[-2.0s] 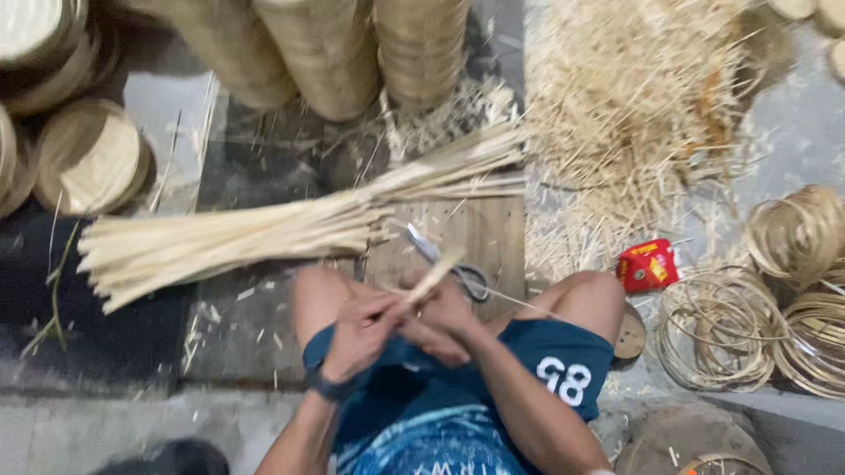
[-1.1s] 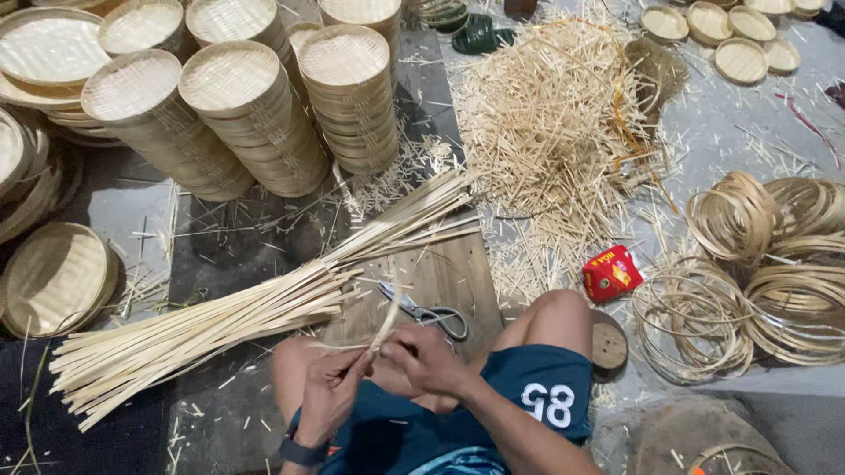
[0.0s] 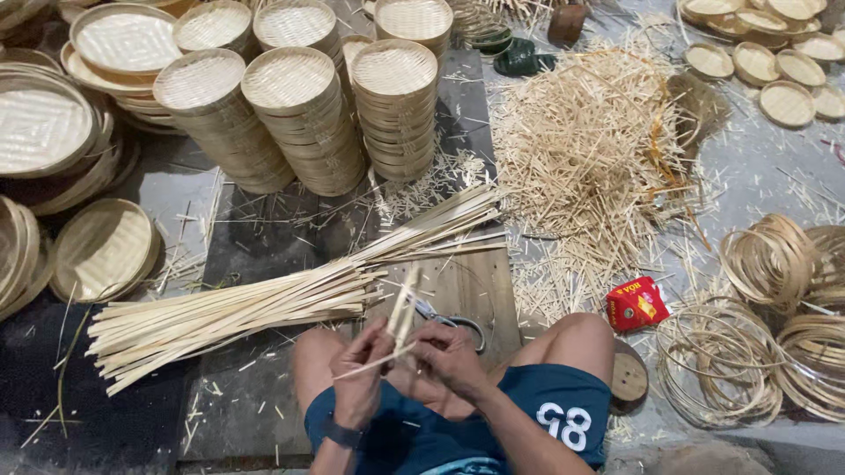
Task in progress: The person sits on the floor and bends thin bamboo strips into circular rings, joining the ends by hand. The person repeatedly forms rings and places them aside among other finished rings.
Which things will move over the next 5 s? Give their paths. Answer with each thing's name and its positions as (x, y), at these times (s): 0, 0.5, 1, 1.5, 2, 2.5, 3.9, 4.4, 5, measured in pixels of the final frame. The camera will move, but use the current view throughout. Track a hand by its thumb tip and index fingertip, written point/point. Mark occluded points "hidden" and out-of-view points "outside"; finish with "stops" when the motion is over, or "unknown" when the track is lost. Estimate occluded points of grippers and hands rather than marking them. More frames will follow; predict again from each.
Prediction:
bamboo strip ring: (403, 306) (453, 334) (472, 420) (438, 383) (391, 375) (395, 381) (442, 371) (429, 360) (405, 355)
left hand: (390, 343)/(386, 323) (376, 344)/(399, 345) (425, 397)/(424, 389) (403, 372)/(406, 367) (403, 354)/(407, 356) (395, 356)/(403, 367) (404, 373)/(407, 364) (404, 375)/(403, 367) (364, 354)/(373, 357)
right hand: (409, 349)/(403, 343) (398, 354)/(394, 341) (371, 312)/(373, 304) (399, 358)/(397, 356) (418, 352)/(419, 348) (414, 361)/(416, 355) (412, 373)/(416, 388) (409, 414)/(425, 425) (446, 329)/(439, 320)

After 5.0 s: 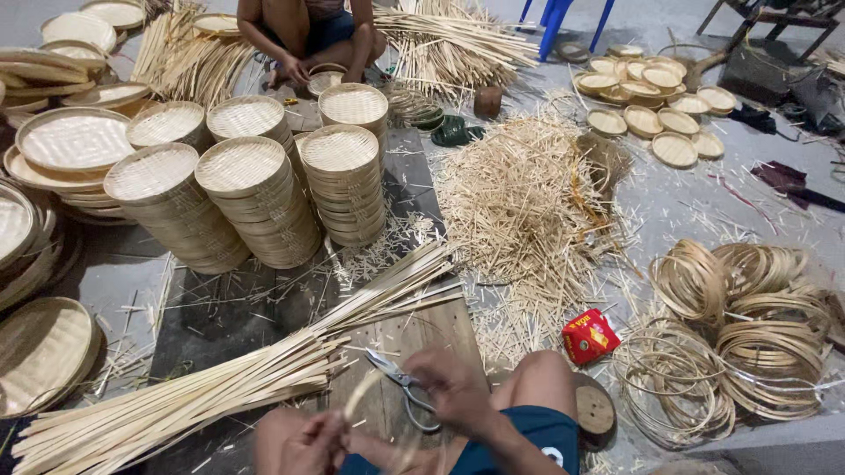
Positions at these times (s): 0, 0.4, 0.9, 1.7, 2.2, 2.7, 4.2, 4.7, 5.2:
bamboo strip ring: (376, 416) (362, 465) outside hidden hidden hidden hidden hidden hidden
bamboo strip bent into a ring: hidden hidden hidden hidden (165, 450) outside outside outside (303, 387)
left hand: (333, 421)/(343, 423) (350, 416)/(379, 431) (352, 411)/(387, 440) (238, 391)/(236, 418) (223, 410)/(223, 417) outside/(240, 461) (292, 465)/(297, 468) (298, 473)/outside (300, 439)/(313, 429)
right hand: (411, 381)/(404, 372) (373, 467)/(374, 458) (378, 448)/(376, 436) (430, 376)/(424, 374) (417, 405)/(414, 413) (416, 382)/(416, 395) (305, 466)/(298, 450) (300, 473)/(288, 464) (340, 422)/(339, 416)

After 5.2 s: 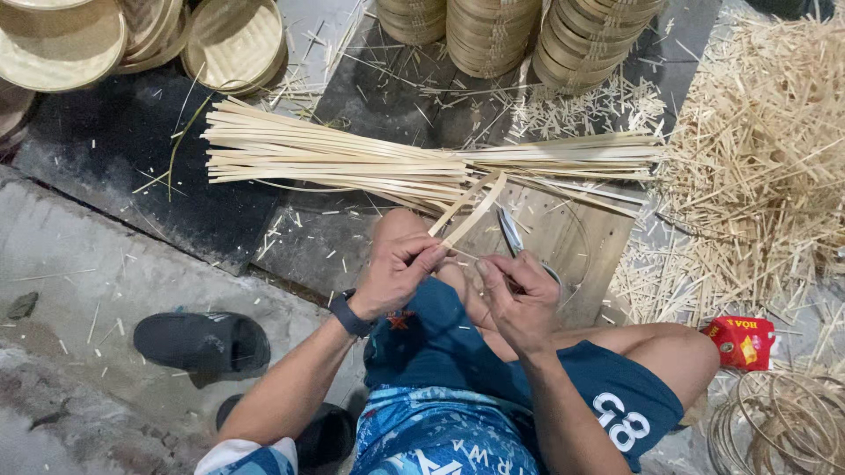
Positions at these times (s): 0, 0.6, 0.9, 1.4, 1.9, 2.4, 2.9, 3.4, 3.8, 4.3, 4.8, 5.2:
bamboo strip bent into a ring: (467, 211) (482, 226) (489, 228) (534, 272) (520, 252) (547, 342) (512, 251) (546, 294) (515, 245) (529, 261) (556, 258) (571, 311)
left hand: (440, 253)/(453, 251) (448, 257)/(459, 264) (458, 258)/(467, 266) (492, 287)/(486, 294) (488, 281)/(495, 279) (483, 329)/(486, 335) (467, 273)/(475, 270) (477, 297)/(489, 294) (471, 263)/(478, 261) (469, 279)/(476, 275) (494, 265)/(496, 250) (501, 285)/(507, 267)
right hand: (484, 266)/(484, 260) (482, 269)/(483, 266) (486, 267)/(489, 264) (497, 257)/(500, 258) (514, 275)/(516, 266) (484, 282)/(483, 289) (490, 311)/(493, 307) (516, 259)/(503, 271) (497, 312)/(497, 299) (508, 281)/(504, 276) (543, 268)/(534, 267) (512, 271)/(501, 271)

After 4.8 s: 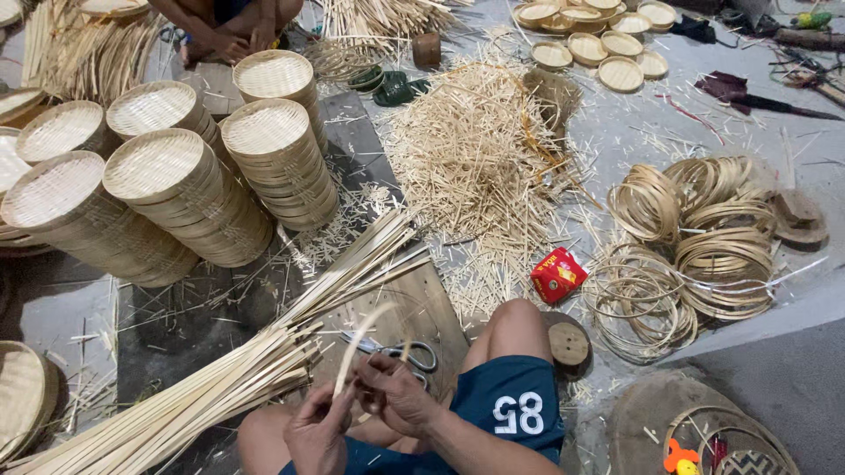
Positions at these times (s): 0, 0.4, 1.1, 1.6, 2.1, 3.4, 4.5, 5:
bamboo strip bent into a ring: (374, 346) (411, 371) (330, 426) (340, 439) (349, 389) (242, 399) outside (380, 463)
left hand: (343, 393)/(336, 381) (350, 405)/(342, 388) (344, 409)/(345, 402) (330, 416)/(346, 418) (313, 402)/(306, 392) (295, 440)/(293, 430) (313, 401)/(345, 439) (327, 416)/(340, 438)
right hand: (364, 363)/(357, 369) (347, 388)/(341, 396) (347, 389)/(356, 380) (357, 415)/(353, 407) (377, 374)/(371, 384) (420, 365)/(418, 362) (349, 440)/(329, 434) (355, 405)/(354, 391)

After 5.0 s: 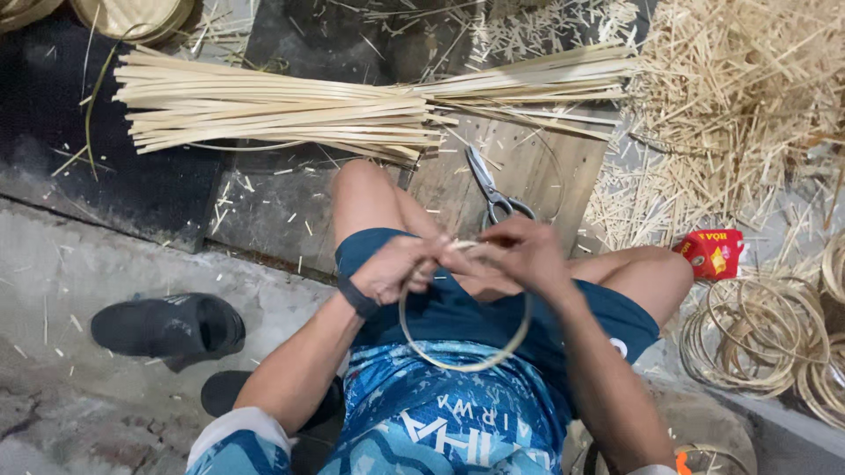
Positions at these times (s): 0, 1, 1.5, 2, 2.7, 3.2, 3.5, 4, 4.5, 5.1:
bamboo strip bent into a ring: (465, 307) (465, 263) hidden hidden hidden hidden hidden hidden hidden hidden
bamboo strip bent into a ring: hidden hidden hidden hidden hidden (295, 175) (309, 176) (384, 201) (452, 289) (459, 297)
bundle of flat bamboo strips: (275, 108) (275, 108) (275, 108) (275, 108) (291, 96) (302, 79) stops
left hand: (445, 233)/(444, 260) (428, 203)/(415, 229) (374, 171)/(381, 177) (333, 120)/(339, 143) (299, 79)/(312, 73) (329, 119)/(342, 131) (361, 169)/(368, 174) (226, 166)/(237, 149) (337, 185)/(356, 212) (404, 207)/(389, 227)
right hand: (478, 248)/(484, 234) (534, 213)/(529, 243) (746, 59)/(722, 51) (554, 231)/(538, 226) (526, 238)/(512, 239) (517, 231)/(503, 234) (511, 216)/(500, 226) (579, 210)/(605, 199) (631, 213)/(603, 219) (543, 228)/(550, 257)

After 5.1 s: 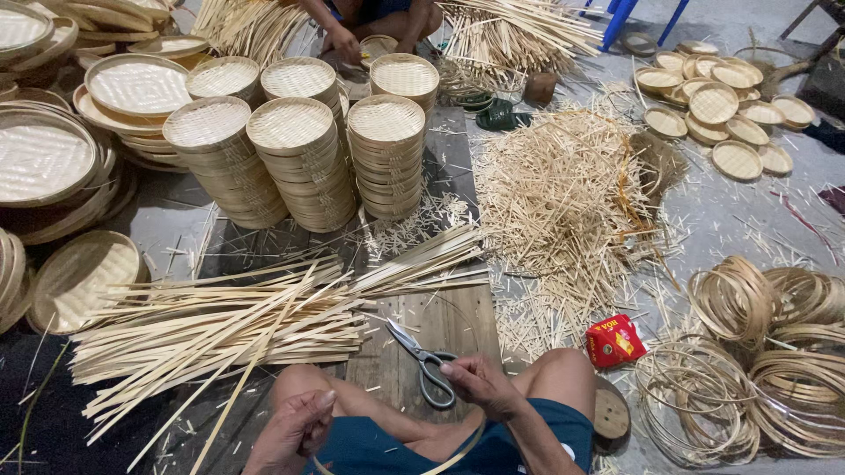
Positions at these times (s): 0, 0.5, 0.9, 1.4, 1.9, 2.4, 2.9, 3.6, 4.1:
bamboo strip bent into a ring: (403, 464) (422, 456) (410, 452) (407, 462) (413, 352) (403, 291) (412, 284) (452, 345) (405, 335)
left hand: (329, 396)/(320, 421) (353, 387)/(359, 396) (409, 402)/(405, 419) (410, 429)/(408, 438) (363, 346)/(375, 358) (337, 309)/(351, 320) (384, 327)/(400, 333) (421, 373)/(428, 384) (412, 369)/(418, 364)
right hand: (446, 368)/(465, 390) (458, 362)/(455, 355) (436, 425)/(408, 417) (420, 441)/(415, 426) (478, 367)/(467, 345) (446, 377)/(443, 370) (432, 356)/(432, 351) (422, 337)/(425, 337) (414, 357)/(416, 348)

